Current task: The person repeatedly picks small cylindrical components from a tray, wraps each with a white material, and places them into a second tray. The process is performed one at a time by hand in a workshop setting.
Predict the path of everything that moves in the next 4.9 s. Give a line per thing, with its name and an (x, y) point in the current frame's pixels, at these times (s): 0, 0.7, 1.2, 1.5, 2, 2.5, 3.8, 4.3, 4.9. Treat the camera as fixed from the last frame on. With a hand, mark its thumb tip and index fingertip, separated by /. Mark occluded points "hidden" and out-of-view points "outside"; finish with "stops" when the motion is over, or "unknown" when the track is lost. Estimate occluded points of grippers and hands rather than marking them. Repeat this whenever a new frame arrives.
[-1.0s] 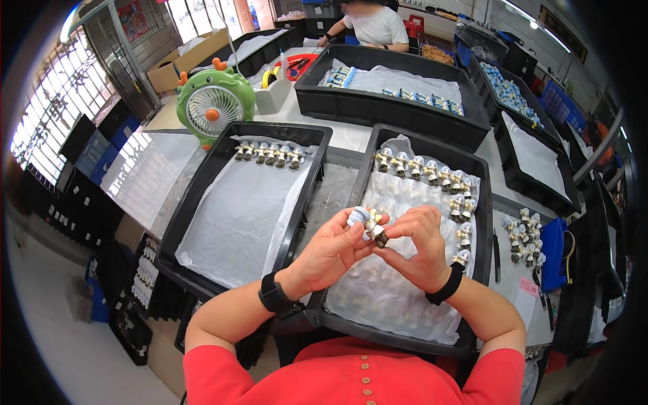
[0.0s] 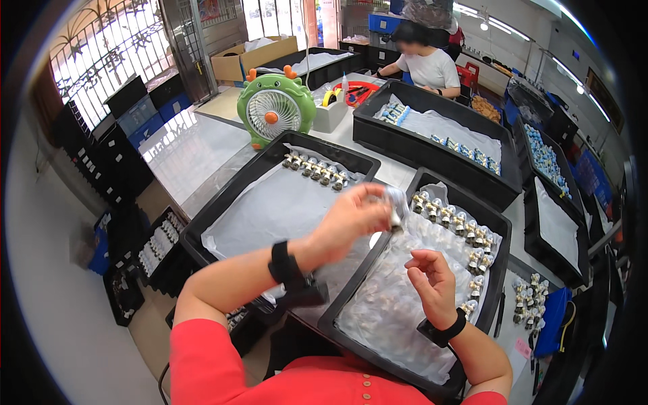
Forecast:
small white and gold figurine: (395, 208) (354, 183) (355, 185) (347, 179) (349, 184) stops
left hand: (386, 207)/(386, 192) (350, 182)/(345, 176) (349, 186)/(349, 179) (347, 181)/(348, 168) (383, 275)/(397, 261) outside (294, 260)/(305, 236) (294, 266)/(306, 241) (303, 303)/(311, 274)
right hand: (410, 271)/(414, 254) (423, 258)/(425, 246) (427, 251)/(428, 242) (467, 266)/(467, 260) (462, 331)/(474, 302) (466, 328)/(475, 297) (450, 325)/(465, 298) (483, 290)/(487, 283) (531, 256)/(530, 256)

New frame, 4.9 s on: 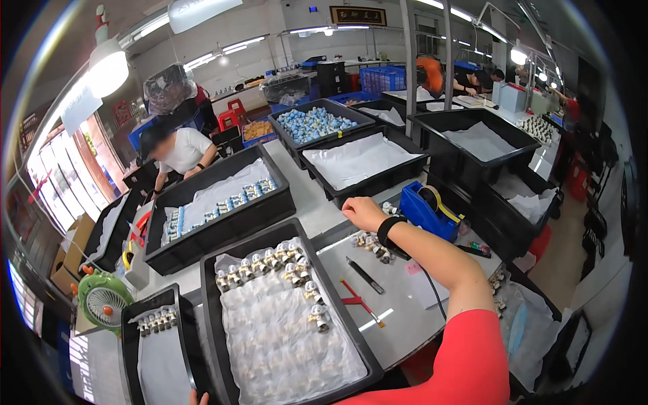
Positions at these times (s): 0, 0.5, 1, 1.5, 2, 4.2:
white tissue liner sheet: (359, 159) (359, 159) (359, 159) (359, 159) (359, 159) (344, 163)
right hand: (343, 212)/(345, 212) (387, 205)/(389, 202) (532, 201)/(533, 189) (526, 212)/(529, 208) (475, 142)/(475, 142) (348, 141)/(348, 141)

